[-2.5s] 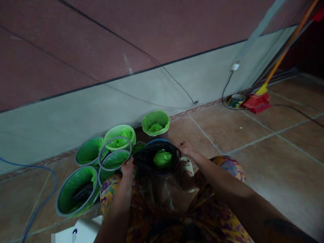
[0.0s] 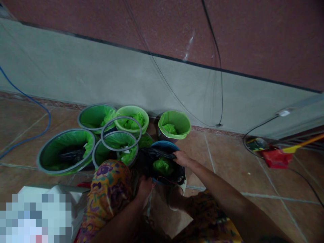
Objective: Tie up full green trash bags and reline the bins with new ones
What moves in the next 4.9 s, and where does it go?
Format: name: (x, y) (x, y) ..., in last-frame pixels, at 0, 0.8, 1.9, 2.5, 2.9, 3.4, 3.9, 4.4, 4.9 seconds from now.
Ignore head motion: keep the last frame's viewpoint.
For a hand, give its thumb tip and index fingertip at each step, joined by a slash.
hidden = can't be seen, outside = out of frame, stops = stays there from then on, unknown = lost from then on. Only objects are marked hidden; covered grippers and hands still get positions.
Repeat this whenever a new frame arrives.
black trash bag with red drawstring: (161, 166) (172, 164) (173, 165) (171, 163) (171, 169) (170, 167) (168, 167) (170, 169) (170, 169)
right hand: (175, 160)/(172, 158) (187, 142)/(186, 140) (176, 141)/(173, 142) (183, 160)/(186, 163) (173, 152)/(175, 159) (180, 143)/(181, 136) (175, 161)/(175, 165) (173, 154)/(168, 156) unknown

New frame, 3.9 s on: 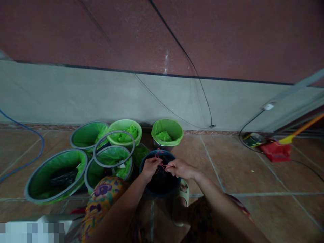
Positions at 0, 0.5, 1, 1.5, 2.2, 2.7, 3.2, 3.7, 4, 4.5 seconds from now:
right hand: (168, 170)/(169, 174) (166, 163)/(161, 166) unknown

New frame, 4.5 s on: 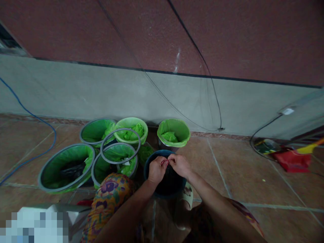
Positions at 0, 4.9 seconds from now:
left hand: (166, 162)/(168, 163) (112, 170)/(114, 175)

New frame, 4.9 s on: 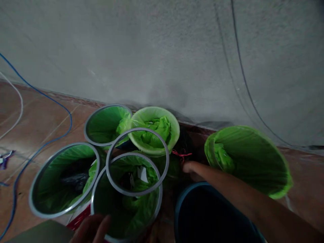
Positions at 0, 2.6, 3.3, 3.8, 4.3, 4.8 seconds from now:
left hand: (121, 216)/(125, 218) (94, 175)/(95, 159) (108, 161)/(106, 150) (112, 170)/(110, 151) (128, 186)/(128, 169) (127, 215)/(130, 196)

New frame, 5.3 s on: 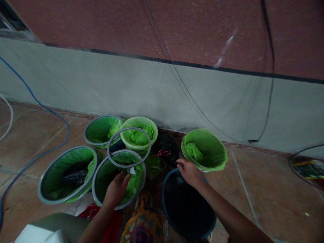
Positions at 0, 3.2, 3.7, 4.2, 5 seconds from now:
empty green trash bag: hidden hidden hidden (242, 191) outside
left hand: (130, 177)/(128, 177) (170, 167)/(168, 166) unknown

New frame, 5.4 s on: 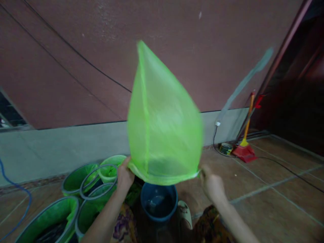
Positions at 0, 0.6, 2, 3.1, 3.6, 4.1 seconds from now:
empty green trash bag: (163, 179) (161, 185) (184, 164) (180, 171) (175, 170) (170, 179)

